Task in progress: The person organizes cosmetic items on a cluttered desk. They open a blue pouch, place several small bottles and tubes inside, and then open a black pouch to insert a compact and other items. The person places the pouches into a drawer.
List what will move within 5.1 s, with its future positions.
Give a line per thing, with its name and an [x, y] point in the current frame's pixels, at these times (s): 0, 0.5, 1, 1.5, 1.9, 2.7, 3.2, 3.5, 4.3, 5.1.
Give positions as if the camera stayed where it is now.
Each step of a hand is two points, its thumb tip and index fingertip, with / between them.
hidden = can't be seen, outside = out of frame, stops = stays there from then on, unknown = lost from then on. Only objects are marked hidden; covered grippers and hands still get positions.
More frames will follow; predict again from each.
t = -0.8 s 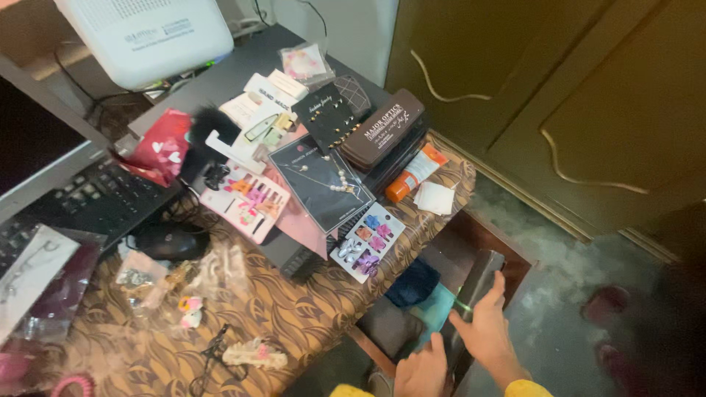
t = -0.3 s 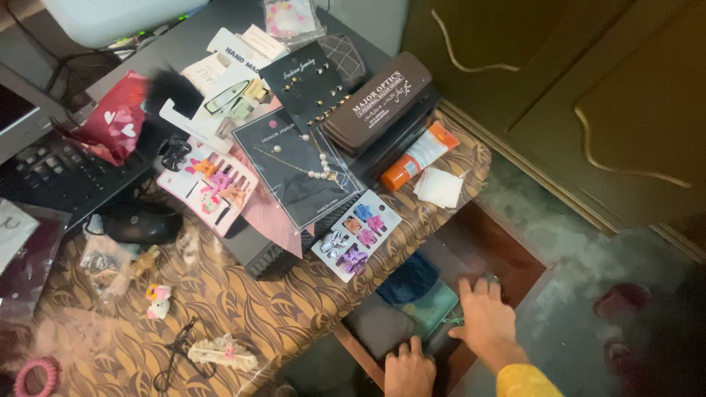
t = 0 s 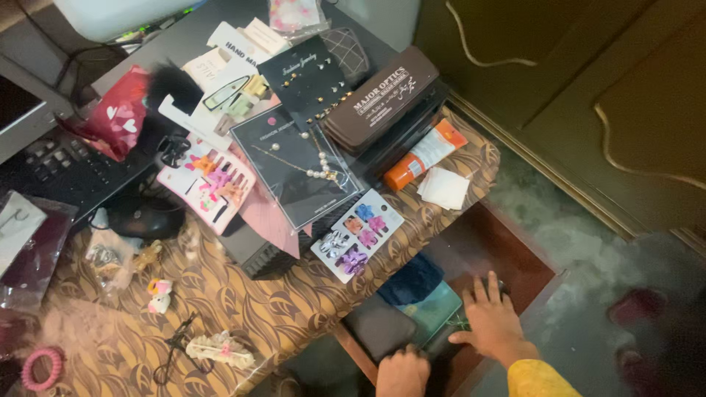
left hand: [420, 364]/[418, 366] [416, 357]/[415, 355] [430, 311]/[446, 275] [359, 290]/[360, 245] [131, 380]/[97, 351] outside outside outside unknown
right hand: [452, 340]/[466, 289] [456, 332]/[471, 285] [468, 292]/[477, 253] [388, 264]/[390, 233] [139, 368]/[157, 348] outside/[129, 374] outside/[72, 378] outside/[38, 382] [178, 367]/[173, 351] [122, 368]/[127, 345]

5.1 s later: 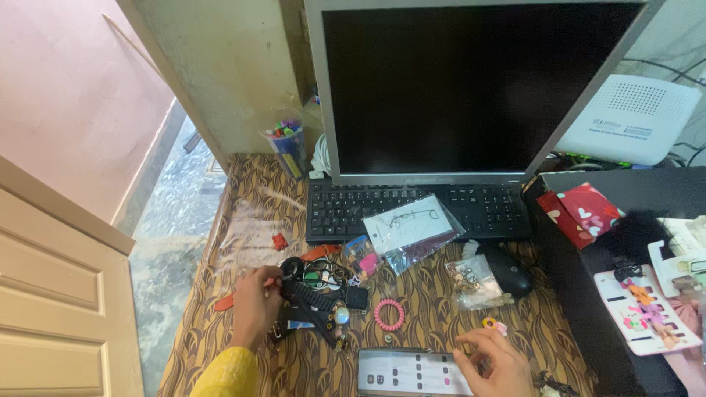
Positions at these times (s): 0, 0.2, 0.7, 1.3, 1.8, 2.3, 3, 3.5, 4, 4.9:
open black box with white printed insert: [415, 373] [411, 371] [410, 374] [404, 377] [400, 370] [433, 367] [428, 370] [419, 371] [424, 376] [418, 373]
black watch strap: [293, 314] [295, 317] [299, 322] [400, 389] [397, 378] [445, 366] [433, 373] [424, 373] [431, 388] [421, 375]
narrow black watch strap: [313, 319] [315, 323] [309, 320] [392, 354] [375, 338] [424, 357] [416, 356] [416, 354] [416, 370] [408, 354]
small passport photo: [300, 324] [300, 324] [300, 324] [300, 324] [300, 324] [300, 324] [315, 315] [307, 313] [406, 360] hidden
left hand: [274, 290]/[281, 275] [288, 315]/[305, 300] [287, 328]/[290, 314] [388, 364]/[388, 358] [356, 349]/[359, 348] [422, 359]/[419, 351] [303, 331]/[314, 305] [296, 317]/[299, 304] [393, 350]/[402, 345] [383, 383]/[384, 347]
right hand: [456, 354]/[461, 339] [454, 354]/[455, 342] [447, 360]/[444, 347] [429, 377]/[423, 359] [428, 370]/[428, 354] [454, 366]/[446, 347] [439, 371]/[438, 355] [438, 367]/[439, 353] [443, 385]/[443, 368] [434, 362]/[436, 352]

